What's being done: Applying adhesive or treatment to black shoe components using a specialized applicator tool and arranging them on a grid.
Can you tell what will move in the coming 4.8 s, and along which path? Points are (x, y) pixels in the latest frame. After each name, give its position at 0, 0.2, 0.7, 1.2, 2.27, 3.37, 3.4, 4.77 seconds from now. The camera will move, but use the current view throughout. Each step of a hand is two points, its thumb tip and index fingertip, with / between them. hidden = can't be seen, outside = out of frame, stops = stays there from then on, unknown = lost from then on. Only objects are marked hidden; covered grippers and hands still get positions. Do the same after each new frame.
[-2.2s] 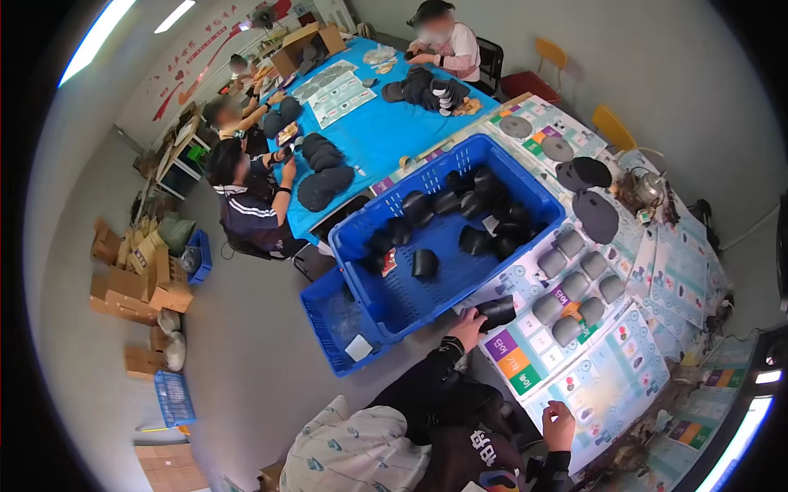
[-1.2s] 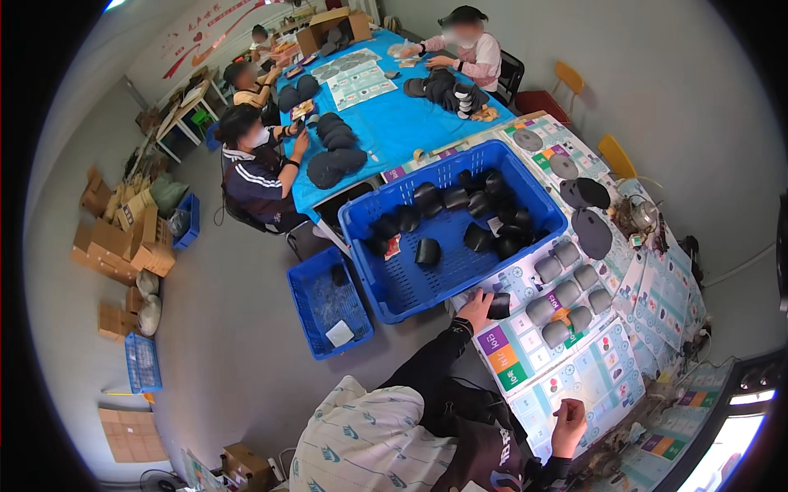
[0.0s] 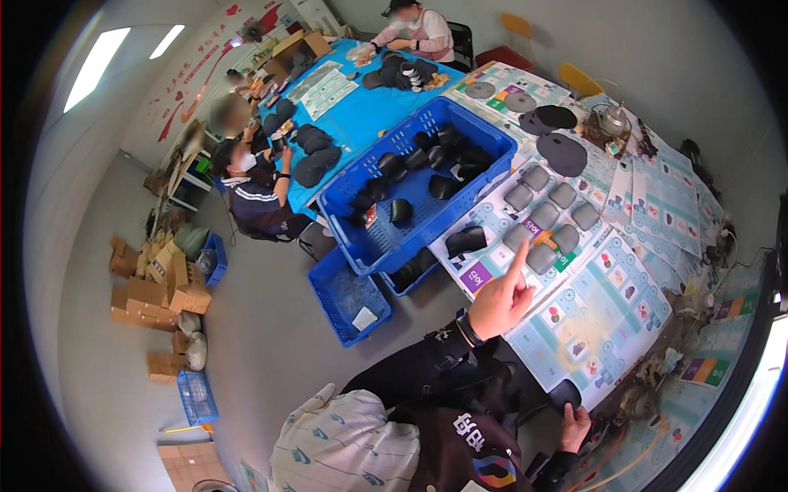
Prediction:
black curved toe cap: (564, 395) (570, 379) (581, 388) (586, 354) (576, 352) stops
left hand: (532, 293)/(520, 241) (514, 272)/(521, 245) (416, 219)/(417, 213) (498, 326)/(489, 324) (568, 350)/(558, 344) (436, 307)/(440, 307) (434, 306)/(440, 302) (438, 321)/(442, 306)
right hand: (569, 405)/(569, 413) (577, 391)/(578, 398) (584, 400)/(583, 402) (589, 363)/(584, 368) (596, 382)/(602, 385) (594, 415)/(595, 418) (589, 412)/(590, 414) (587, 415)/(597, 418)

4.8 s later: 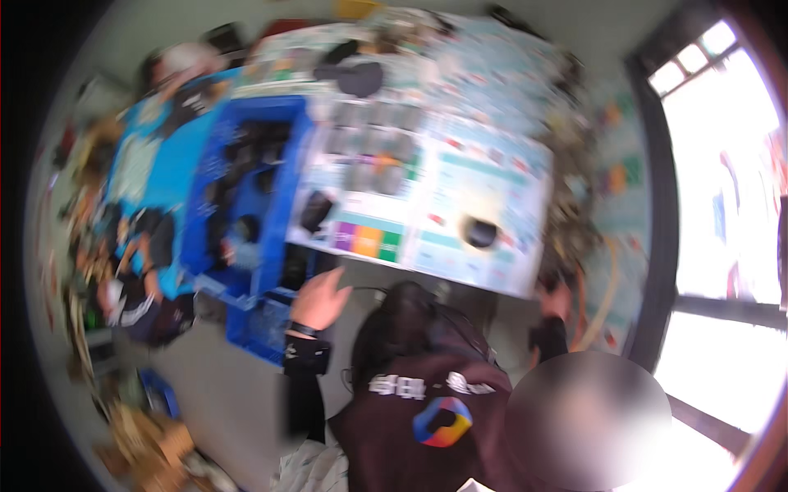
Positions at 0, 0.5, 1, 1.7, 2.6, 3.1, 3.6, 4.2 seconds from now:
black spray gun with hoses: (552, 280) (563, 286) (531, 259) (514, 253) (519, 241) (517, 238) stops
left hand: (339, 301)/(334, 285) (344, 346)/(345, 353) (339, 283)/(343, 284) (328, 290)/(330, 295) (331, 300)/(334, 304) (337, 290)/(341, 294) stops
right hand: (540, 285)/(552, 282) (556, 294)/(568, 288) (524, 267)/(520, 262) (507, 263)/(505, 264) (518, 248)/(516, 252) (517, 244)/(515, 249) (516, 242)/(514, 249) (506, 244)/(506, 252)

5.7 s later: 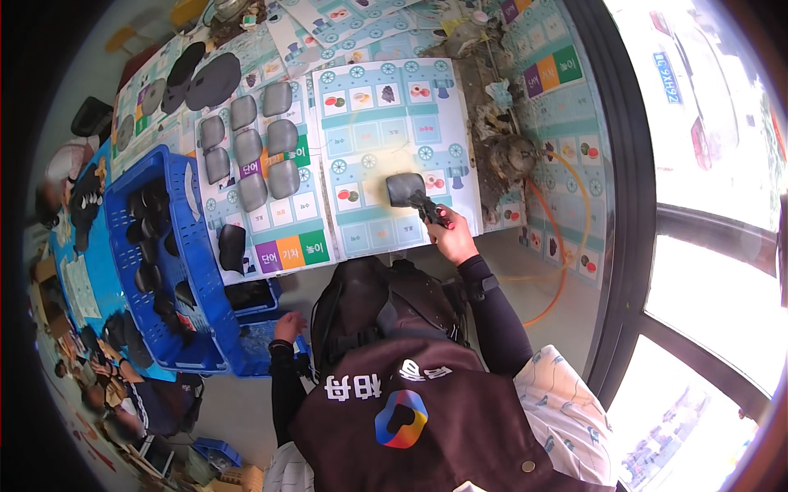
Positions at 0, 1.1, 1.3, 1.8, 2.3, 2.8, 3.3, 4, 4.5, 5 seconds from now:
black spray gun with hoses: (430, 210) (431, 218) (438, 217) (434, 223) (447, 216) (447, 196) (444, 211) (448, 225) (435, 224) (430, 221)
left hand: (296, 314)/(301, 313) (298, 314)/(302, 316) (297, 314)/(301, 316) (297, 315)/(302, 315) (294, 315)/(298, 315) (302, 318)/(306, 318) (303, 323)/(308, 324) (297, 344)/(299, 340) (281, 331)/(285, 330) (290, 345)/(292, 337)
right hand: (432, 226)/(430, 222) (437, 235)/(438, 231) (439, 235)/(441, 230) (438, 238)/(441, 234) (446, 231)/(449, 227) (448, 211)/(445, 204) (445, 228)/(444, 224) (447, 238)/(450, 233) (432, 238)/(434, 233) (431, 231)/(431, 226)

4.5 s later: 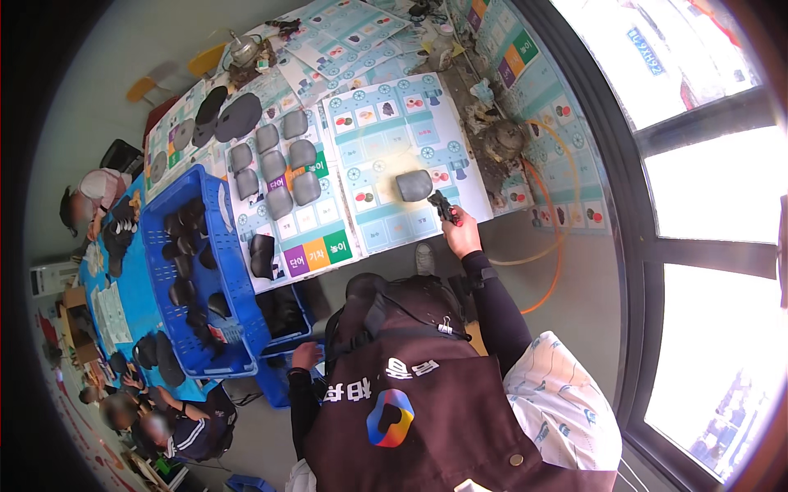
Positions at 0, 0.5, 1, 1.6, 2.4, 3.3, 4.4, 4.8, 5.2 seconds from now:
black curved toe cap: (414, 186) (414, 186) (414, 186) (414, 186) (414, 186) (414, 186) (416, 177) (414, 177) (386, 179)
black spray gun with hoses: (442, 207) (437, 204) (450, 187) (449, 193) (435, 202) (499, 189) stops
left hand: (311, 341)/(316, 342) (321, 355)/(323, 348) (335, 356)/(336, 348) (338, 356)/(336, 345) (340, 348)/(341, 346) (354, 361)/(356, 360) (281, 263)/(263, 256) (274, 257)/(270, 254) (277, 275)/(272, 275)
right hand: (442, 223)/(445, 219) (441, 215)/(441, 213) (453, 201)/(451, 201) (454, 206)/(455, 207) (440, 215)/(440, 214) (435, 191)/(457, 173) (405, 190)/(441, 159) (413, 193)/(439, 157) (391, 191)/(396, 152)

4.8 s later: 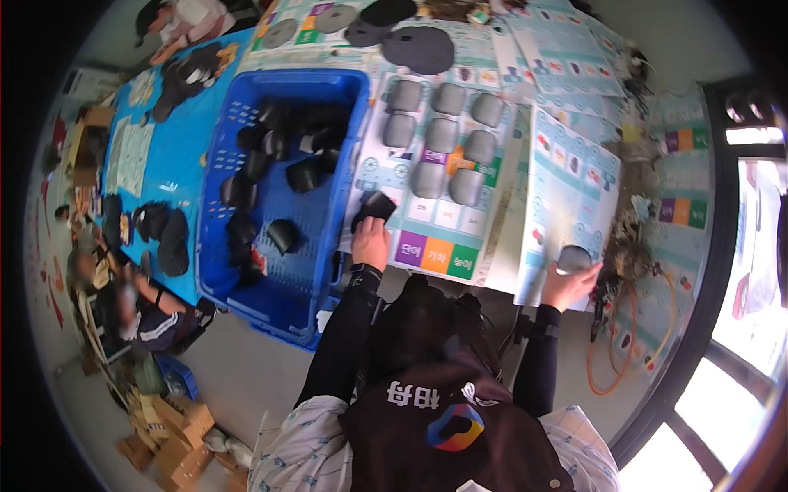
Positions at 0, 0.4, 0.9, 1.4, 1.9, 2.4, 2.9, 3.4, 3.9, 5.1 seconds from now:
black curved toe cap: (574, 258) (566, 256) (374, 179) (384, 184) stops
stack of black toe caps: (374, 210) (384, 239) (361, 283) (375, 292) (380, 286) (391, 261) (386, 241) (352, 235) (371, 245) (371, 245)
black curved toe cap: hidden hidden hidden hidden hidden (388, 270) (461, 306) (562, 291) (547, 246) (556, 250)
left hand: (385, 229)/(381, 224) (383, 255)/(377, 251) (358, 294)/(352, 289) (372, 303)/(368, 296) (375, 295)/(375, 287) (375, 265)/(386, 256) (382, 247)/(374, 247) (348, 246)/(339, 242) (364, 301)/(359, 291) (362, 337)/(363, 336)
right hand: (558, 265)/(605, 263) (556, 262)/(595, 247) (388, 198)/(378, 147) (394, 198)/(379, 154) (383, 275)/(371, 247) (411, 265)/(409, 260) (479, 286)/(478, 288) (565, 292)/(564, 292) (544, 246)/(542, 249) (588, 301)/(604, 292)

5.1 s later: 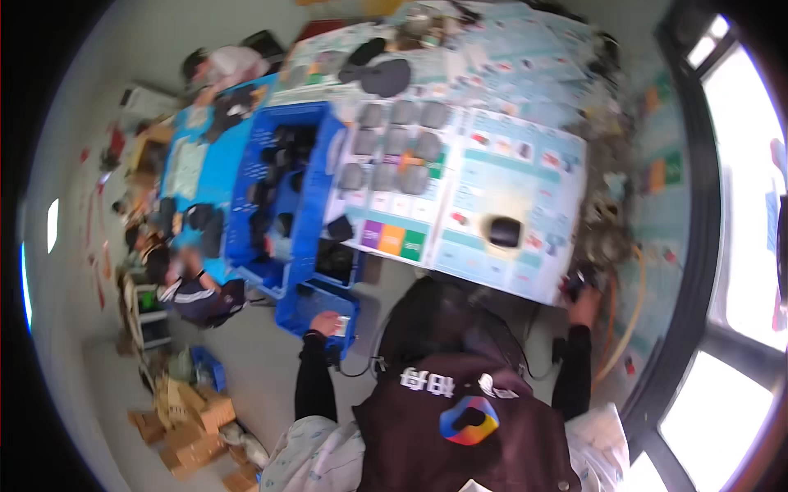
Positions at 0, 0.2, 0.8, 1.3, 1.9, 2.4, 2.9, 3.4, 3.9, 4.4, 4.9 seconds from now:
black spray gun with hoses: (579, 282) (586, 278) (528, 229) (527, 225) (526, 217) (530, 218) (513, 218) (517, 218) (525, 218) (517, 240) (516, 250)
left hand: (337, 316)/(339, 317) (331, 305)/(334, 304) (355, 297)/(357, 298) (354, 290)/(357, 293) (355, 283)/(357, 286) (354, 281)/(358, 283) (355, 281)/(359, 283) (355, 286)/(358, 288) (356, 287)/(358, 290) (349, 288)/(353, 290) (325, 287)/(328, 287)
right hand: (566, 295)/(585, 284) (577, 288)/(584, 284) (524, 252)/(524, 248) (527, 244)/(526, 246) (525, 237)/(524, 242) (528, 239)/(526, 242) (513, 239)/(512, 240) (513, 239)/(513, 238) (521, 237)/(520, 237) (512, 262)/(512, 257) (511, 270)/(511, 263)

